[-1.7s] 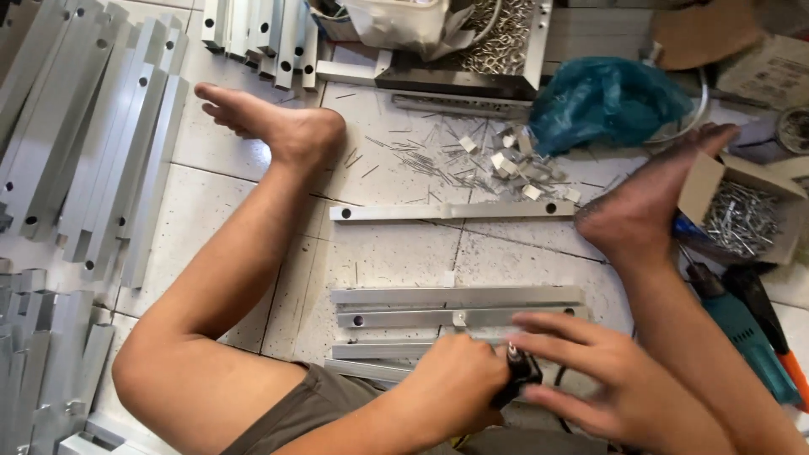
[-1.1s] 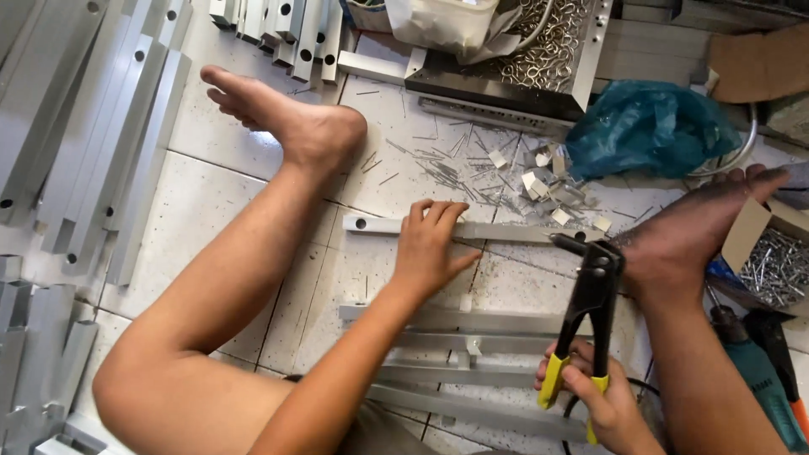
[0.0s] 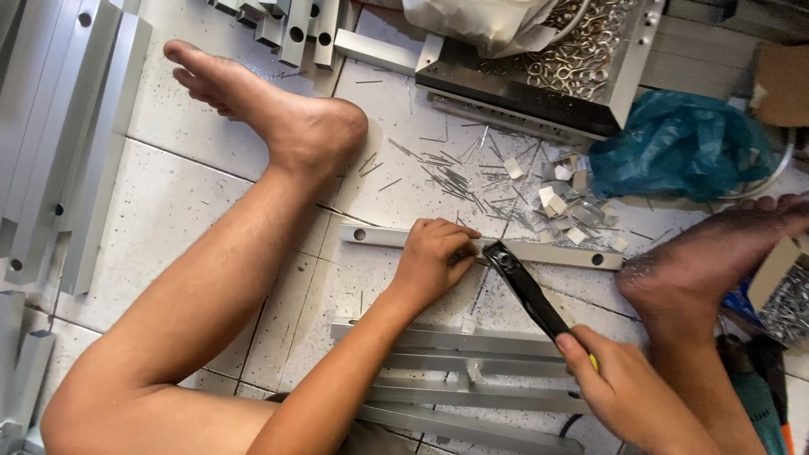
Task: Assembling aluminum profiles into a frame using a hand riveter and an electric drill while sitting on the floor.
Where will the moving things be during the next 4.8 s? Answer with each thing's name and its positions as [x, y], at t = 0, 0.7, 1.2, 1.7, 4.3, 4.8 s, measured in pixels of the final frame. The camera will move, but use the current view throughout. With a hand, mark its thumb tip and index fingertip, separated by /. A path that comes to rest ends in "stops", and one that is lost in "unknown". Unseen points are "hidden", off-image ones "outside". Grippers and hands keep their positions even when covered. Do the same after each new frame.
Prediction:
black hand riveter with yellow grips: [544, 310] [543, 298] [555, 327] [563, 340] [665, 414] [611, 433]
aluminum bar with end holes and bracket: [480, 249] [468, 282] stops
left hand: [186, 68]/[189, 72] [516, 280]/[503, 281] [503, 278]/[540, 301] [537, 275]/[561, 306] [685, 432]/[643, 405] [440, 349]/[442, 325]
right hand: [569, 343]/[569, 363] [541, 345]/[560, 358] [586, 392]/[606, 379] [614, 419]/[626, 415] [665, 349]/[754, 342] [601, 431]/[595, 436]

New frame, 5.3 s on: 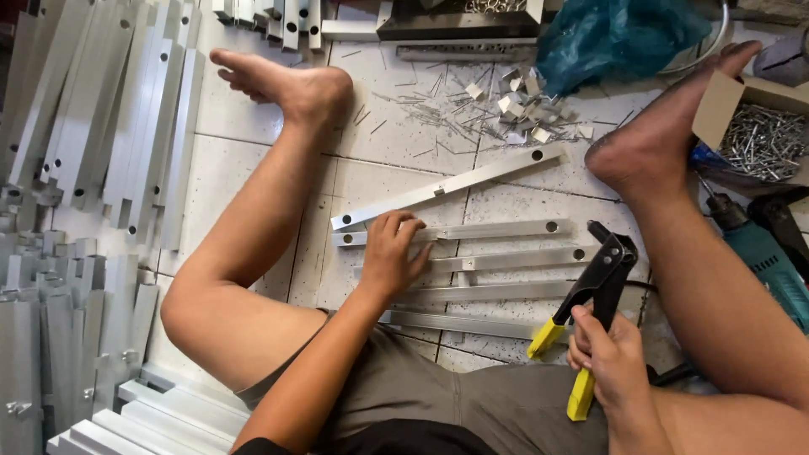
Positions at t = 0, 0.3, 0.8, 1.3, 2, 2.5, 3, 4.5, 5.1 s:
black hand riveter with yellow grips: [592, 310] [586, 308] [581, 309] [579, 308] [580, 306] [619, 309] outside [496, 327] [496, 327]
aluminum bar with end holes and bracket: [446, 187] [446, 187] [446, 187] [446, 187] [446, 187] [446, 187] [458, 208] [470, 165] [470, 165]
aluminum bar with end holes and bracket: [453, 233] [450, 231] [450, 231] [450, 231] [450, 231] [448, 231] [457, 217] [457, 178] [457, 178]
aluminum bar with end holes and bracket: [470, 263] [470, 263] [467, 250] [467, 250] [467, 250] [468, 251] [472, 231] [482, 194] [482, 194]
aluminum bar with end holes and bracket: [470, 292] [470, 292] [460, 272] [457, 268] [457, 268] [458, 267] [463, 242] [468, 208] [468, 208]
aluminum bar with end holes and bracket: [465, 324] [465, 324] [465, 324] [459, 309] [460, 284] [450, 281] [452, 262] [461, 238] [457, 252]
left hand: [429, 243]/[422, 224] [447, 291]/[433, 282] [439, 272]/[434, 272] [437, 311]/[438, 300] [434, 283]/[430, 284] [415, 291]/[425, 197] [421, 268]/[432, 193] [442, 244]/[443, 242] [444, 249]/[454, 250]
right hand: [581, 314]/[580, 321] [577, 314]/[578, 323] [566, 315]/[570, 324] [562, 314]/[568, 323] [561, 313]/[567, 324] [610, 311]/[606, 322] [616, 137]/[740, 73] [573, 322]/[579, 327] [469, 266]/[471, 250]

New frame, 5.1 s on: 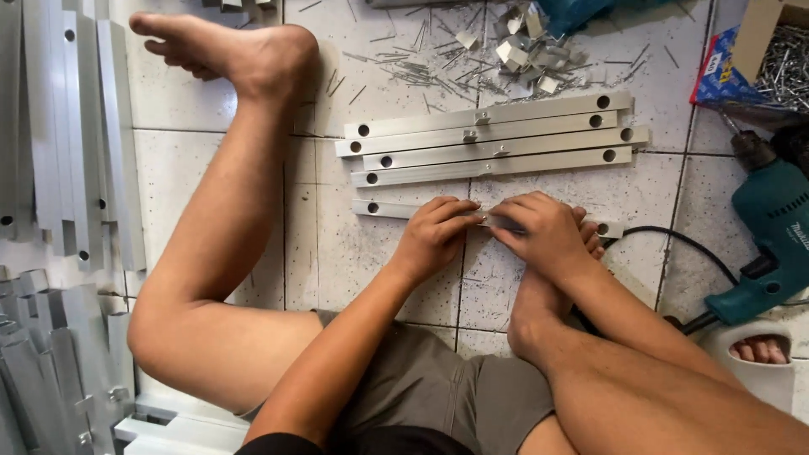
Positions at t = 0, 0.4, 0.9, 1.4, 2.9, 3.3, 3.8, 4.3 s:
aluminum bar with end holes and bracket: [490, 167] [490, 167] [490, 167] [490, 167] [488, 210] stops
aluminum bar with end holes and bracket: [484, 219] [481, 220] [480, 222] [490, 251] stops
left hand: [468, 218]/[481, 218] [473, 218]/[475, 222] [472, 218]/[477, 214] [455, 261]/[478, 231] [477, 215]/[474, 198] stops
right hand: [495, 231]/[495, 213] [495, 231]/[494, 217] [494, 232]/[492, 218] [513, 256]/[508, 246] [495, 220]/[490, 215] [494, 218]/[491, 218] stops

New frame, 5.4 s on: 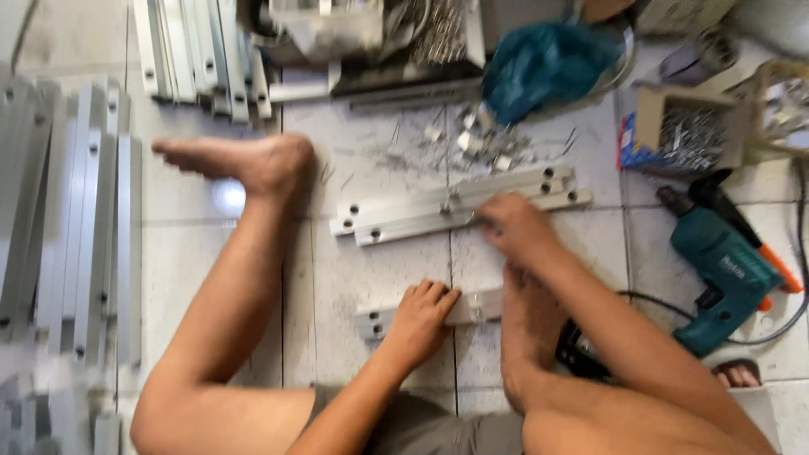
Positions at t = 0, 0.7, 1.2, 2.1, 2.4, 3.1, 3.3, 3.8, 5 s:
aluminum bar with end holes and bracket: [470, 217] [463, 273] [464, 274] [463, 276] [465, 274] [466, 270] [464, 269] [468, 270] [469, 274]
aluminum bar with end holes and bracket: [470, 301] [471, 295] [471, 295] [471, 295] [471, 295] [471, 295] [471, 295] [471, 284] [472, 288]
aluminum bar with end holes and bracket: [473, 315] [473, 315] [473, 315] [473, 315] [473, 315] [473, 315] [473, 315] [472, 297] [475, 300]
left hand: [446, 328]/[458, 292] [454, 276]/[456, 274] [457, 278]/[453, 286] [455, 278]/[452, 287] [455, 281]/[453, 277] [455, 296]/[454, 260] [458, 323]/[449, 256] [446, 311]/[455, 262] [457, 307]/[455, 264]
right hand: [486, 229]/[480, 218] [476, 285]/[470, 263] [475, 283]/[470, 274] [473, 279]/[474, 277] [478, 283]/[472, 272] [476, 279]/[471, 265] [476, 278]/[472, 263] [502, 262]/[498, 249] [560, 233]/[566, 213]

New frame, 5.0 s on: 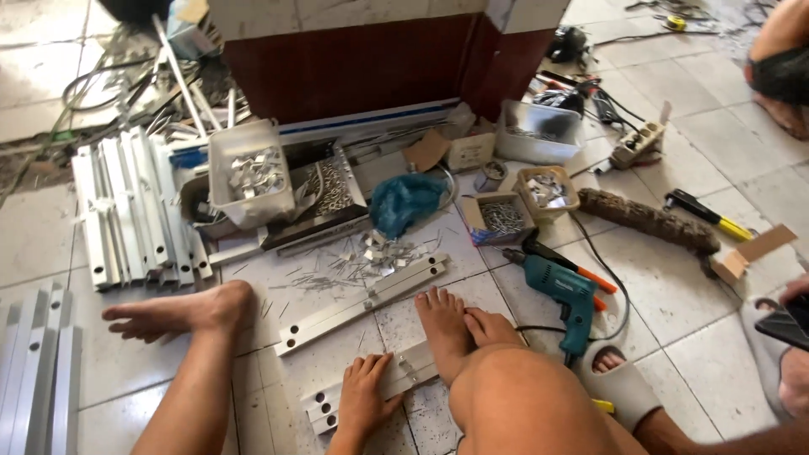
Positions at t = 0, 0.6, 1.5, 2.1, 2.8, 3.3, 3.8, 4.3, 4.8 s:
aluminum bar with end holes and bracket: [358, 308] [358, 308] [373, 290] [372, 316] [378, 323] stops
left hand: [400, 396]/[389, 355] [401, 396]/[392, 351] [367, 317]/[359, 297] [362, 332]/[358, 303] [366, 346]/[364, 320] [378, 334]/[380, 329] stops
right hand: [460, 307]/[460, 291] [443, 226]/[438, 202] [397, 301]/[389, 290] [403, 319]/[397, 309] [405, 329]/[400, 321] [406, 327]/[398, 317] [399, 334]/[398, 323] stops

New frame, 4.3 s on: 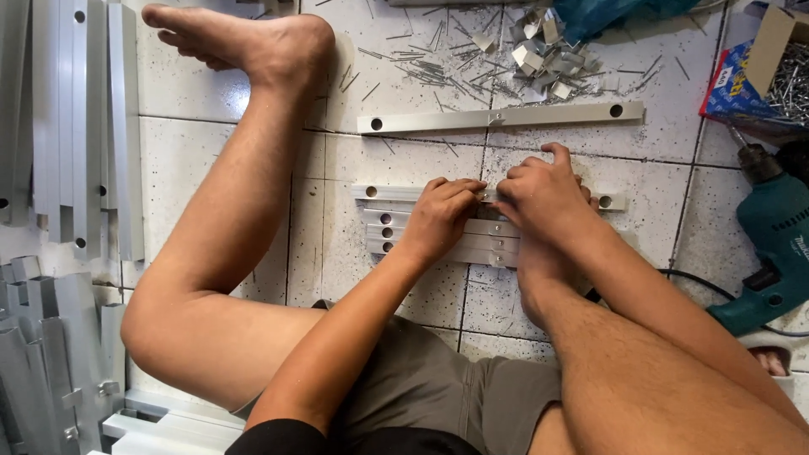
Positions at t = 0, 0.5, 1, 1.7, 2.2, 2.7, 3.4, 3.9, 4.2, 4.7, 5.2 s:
left hand: [481, 198]/[476, 208] [482, 198]/[480, 204] [467, 208]/[479, 180] [472, 203]/[474, 175] [473, 202]/[475, 190] [474, 202]/[475, 195] [479, 203]/[476, 207] [480, 200]/[471, 210] [467, 210]/[475, 175] [467, 258]/[484, 171] [461, 172]/[453, 121]
right hand: [500, 202]/[505, 194] [499, 202]/[504, 195] [510, 209]/[503, 190] [496, 207]/[498, 199] [497, 204]/[492, 205] [496, 202]/[492, 208] [492, 205]/[492, 194] [500, 205]/[494, 208] [502, 213]/[491, 190] [577, 129]/[560, 108] [508, 127]/[503, 118]

